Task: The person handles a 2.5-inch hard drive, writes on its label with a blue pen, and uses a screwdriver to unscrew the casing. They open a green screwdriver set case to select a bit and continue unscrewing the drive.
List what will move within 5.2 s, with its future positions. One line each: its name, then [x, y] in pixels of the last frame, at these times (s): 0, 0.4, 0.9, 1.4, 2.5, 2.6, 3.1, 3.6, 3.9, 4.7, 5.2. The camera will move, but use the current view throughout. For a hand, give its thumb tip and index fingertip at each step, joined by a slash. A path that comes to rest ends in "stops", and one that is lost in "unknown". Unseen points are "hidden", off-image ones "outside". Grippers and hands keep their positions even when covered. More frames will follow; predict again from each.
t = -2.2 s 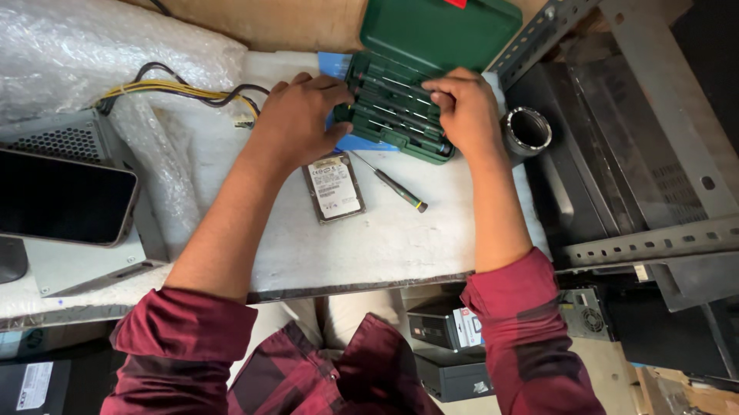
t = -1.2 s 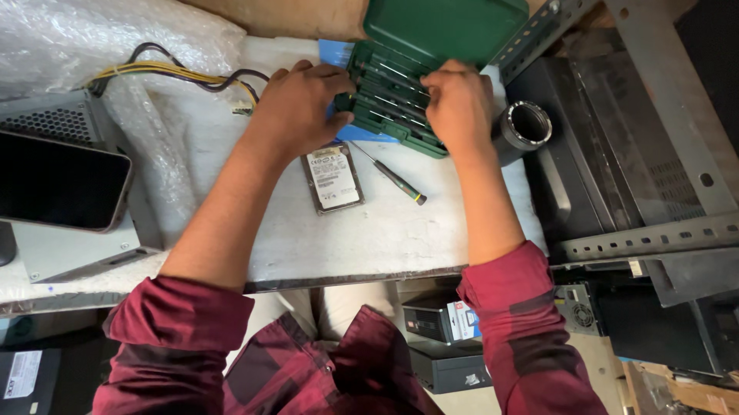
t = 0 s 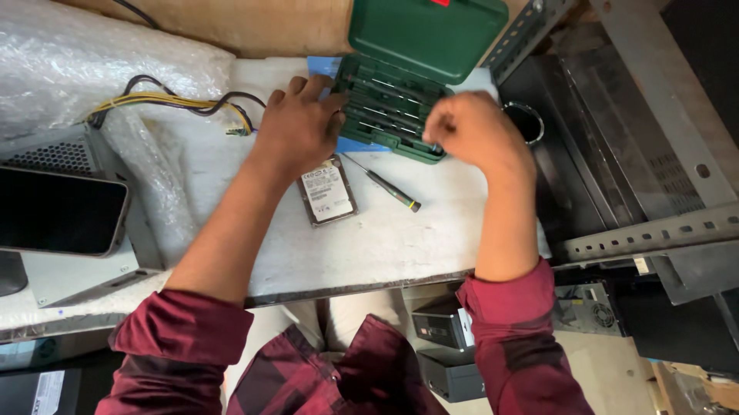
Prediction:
dark precision screwdriver with yellow ring: [386, 186] [386, 186] [386, 186] [386, 186] [386, 186] [386, 186] [386, 186] [386, 186] [386, 186] [386, 186] [414, 195]
black precision screwdriver: [403, 136] [401, 136] [404, 136] [414, 117] [400, 126] [398, 129] [400, 136] [397, 136] [380, 138] [366, 137] [374, 132]
left hand: [339, 120]/[343, 98] [338, 121]/[341, 102] [335, 124]/[342, 100] [336, 125]/[343, 101] [334, 118]/[337, 116] [329, 124]/[333, 123] [333, 124]/[334, 119] [347, 140]/[357, 126] [348, 136]/[354, 126] [339, 141]/[349, 125] [319, 181]/[307, 156]
right hand: [434, 130]/[429, 128] [426, 162]/[437, 138] [431, 160]/[434, 135] [441, 126]/[437, 115] [432, 138]/[430, 126] [429, 146]/[430, 132] [433, 143]/[426, 130] [425, 136]/[413, 131] [410, 137]/[408, 141] [384, 150]/[387, 135] [372, 174]/[365, 165]

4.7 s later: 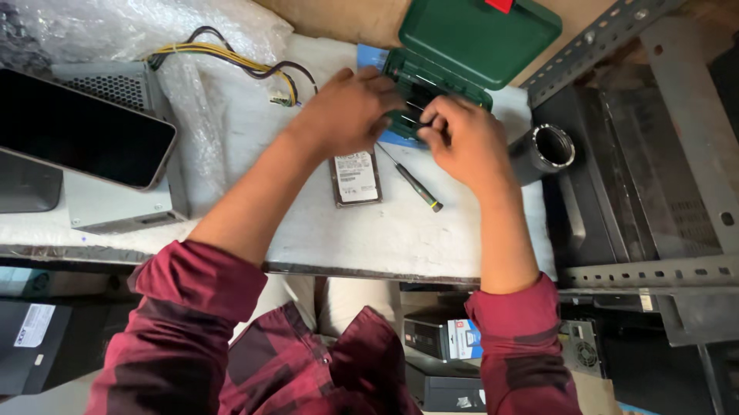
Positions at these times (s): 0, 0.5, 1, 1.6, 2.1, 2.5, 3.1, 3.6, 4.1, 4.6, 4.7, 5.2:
2.5-inch hard drive with white label: [354, 175] [354, 175] [359, 189] [368, 195] [390, 124] [389, 86] [373, 88] [541, 14] [575, 49] [566, 46] [570, 42] [542, 59]
dark precision screwdriver with yellow ring: [410, 180] [442, 192] [396, 163] [499, 71] [449, 126] [464, 115] [501, 88] [556, 49] [536, 65] [556, 51] [544, 57] [559, 54]
left hand: [382, 125]/[395, 111] [355, 161]/[347, 134] [339, 182]/[322, 149] [346, 225]/[369, 168] [390, 148]/[388, 120] [390, 50]/[411, 32] [301, 22]/[407, 29] outside outside outside outside outside
right hand: [425, 141]/[430, 127] [409, 163]/[403, 153] [412, 157]/[402, 141] [482, 83]/[463, 88] [458, 104]/[463, 80] [443, 87]/[451, 101] [434, 36]/[430, 24] [627, 13]/outside [645, 63]/[667, 38] [651, 32]/[666, 28] [642, 37]/[654, 24] [660, 22]/[673, 22]

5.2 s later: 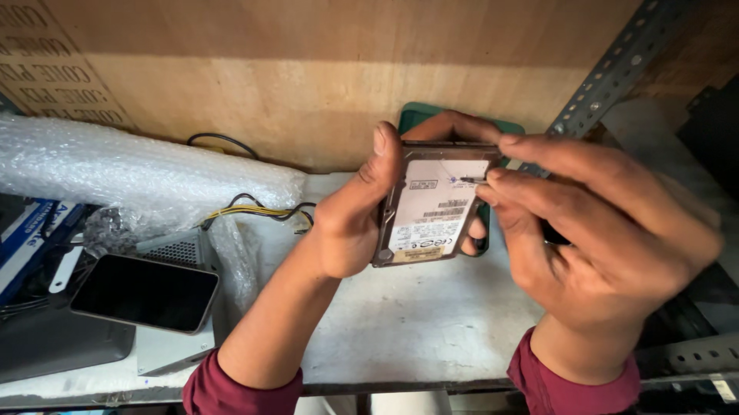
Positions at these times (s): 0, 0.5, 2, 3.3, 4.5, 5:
dark precision screwdriver with yellow ring: [477, 180] [472, 183] [460, 183] [463, 180] [469, 184] [472, 182]
left hand: [374, 125]/[490, 140] [384, 121]/[482, 149] [379, 131]/[480, 149] [387, 135]/[477, 146] [390, 137]/[488, 147] [387, 122]/[487, 149]
right hand: [503, 168]/[504, 172] [486, 178]/[501, 176] [464, 173]/[483, 177] [472, 170]/[494, 177] [482, 173]/[497, 184] [488, 169]/[497, 176]

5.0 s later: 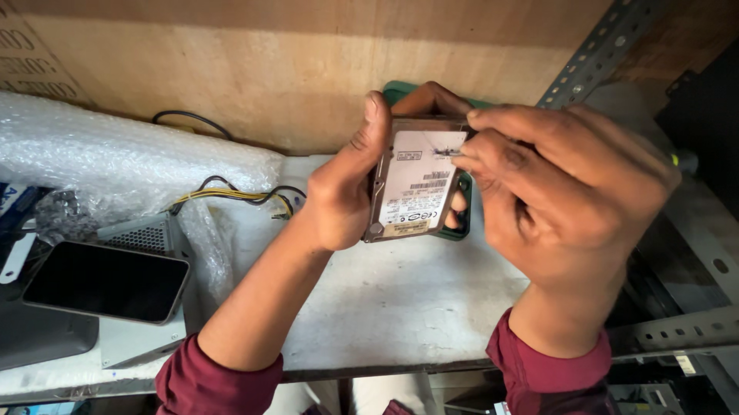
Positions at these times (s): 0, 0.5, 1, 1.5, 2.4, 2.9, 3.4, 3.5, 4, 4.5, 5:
2.5-inch hard drive with white label: [418, 180] [422, 179] [420, 183] [422, 180] [426, 192] [425, 191] [412, 183] [410, 186] [416, 189] [414, 185] [419, 191]
dark precision screwdriver with yellow ring: [453, 153] [454, 152] [453, 158] [451, 142] [470, 172] [462, 167] [460, 180] [456, 178] [473, 176] [458, 194] [456, 189]
left hand: [367, 87]/[467, 122] [361, 94]/[474, 123] [367, 87]/[472, 126] [360, 100]/[471, 121] [360, 96]/[485, 134] [368, 105]/[482, 139] [349, 78]/[468, 122] [340, 78]/[466, 122] [343, 85]/[473, 127] [354, 94]/[471, 139] [367, 99]/[477, 134]
right hand: [468, 139]/[477, 147] [468, 139]/[479, 145] [457, 146]/[477, 141] [473, 136]/[476, 132] [499, 149]/[496, 145] [477, 158]/[482, 154] [473, 158]/[473, 157] [469, 152]/[480, 151] [507, 155]/[494, 144] [483, 178]/[478, 180] [466, 170]/[478, 173]

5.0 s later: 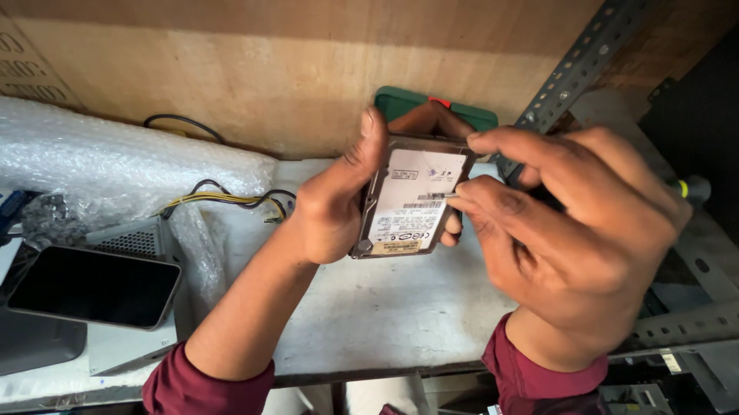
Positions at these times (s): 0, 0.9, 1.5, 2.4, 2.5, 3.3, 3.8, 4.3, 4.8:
2.5-inch hard drive with white label: [411, 197] [400, 190] [407, 195] [409, 195] [410, 195] [399, 175] [389, 182] [396, 186] [393, 175]
dark precision screwdriver with yellow ring: [447, 196] [436, 191] [453, 178] [446, 173] [447, 174] [433, 148] [426, 160] [422, 164] [415, 153]
left hand: [359, 107]/[468, 142] [340, 89]/[457, 138] [350, 99]/[466, 146] [356, 110]/[463, 151] [356, 111]/[461, 153] [302, 120]/[446, 118] [294, 133]/[435, 113] [316, 154]/[443, 119] [325, 141]/[430, 120]
right hand: [457, 177]/[469, 181] [467, 173]/[449, 174] [477, 166]/[480, 162] [465, 164]/[474, 161] [461, 162]/[474, 164] [444, 154]/[449, 144] [443, 165]/[448, 148] [440, 164]/[441, 154] [434, 151]/[435, 143]

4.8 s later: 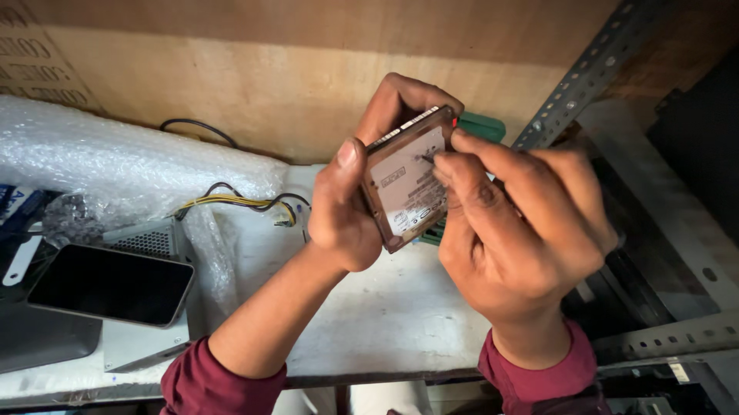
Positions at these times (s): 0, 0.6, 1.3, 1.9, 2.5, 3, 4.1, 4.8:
2.5-inch hard drive with white label: [409, 179] [406, 178] [390, 169] [359, 128] [410, 177] [415, 180] [411, 173] [393, 155]
dark precision screwdriver with yellow ring: [428, 159] [423, 160] [402, 149] [507, 223] [529, 209] hidden [437, 159] [409, 150]
left hand: [350, 147]/[442, 128] [355, 158]/[434, 125] [334, 154]/[402, 116] [284, 125]/[362, 86] [318, 119]/[448, 116] [334, 115]/[459, 125] [346, 126]/[456, 123] [343, 123]/[423, 100]
right hand: [447, 157]/[448, 149] [449, 156]/[444, 143] [439, 164]/[425, 138] [390, 182]/[370, 163] [482, 151]/[500, 139] [479, 155]/[495, 146] [457, 162]/[457, 150] [433, 151]/[431, 135]

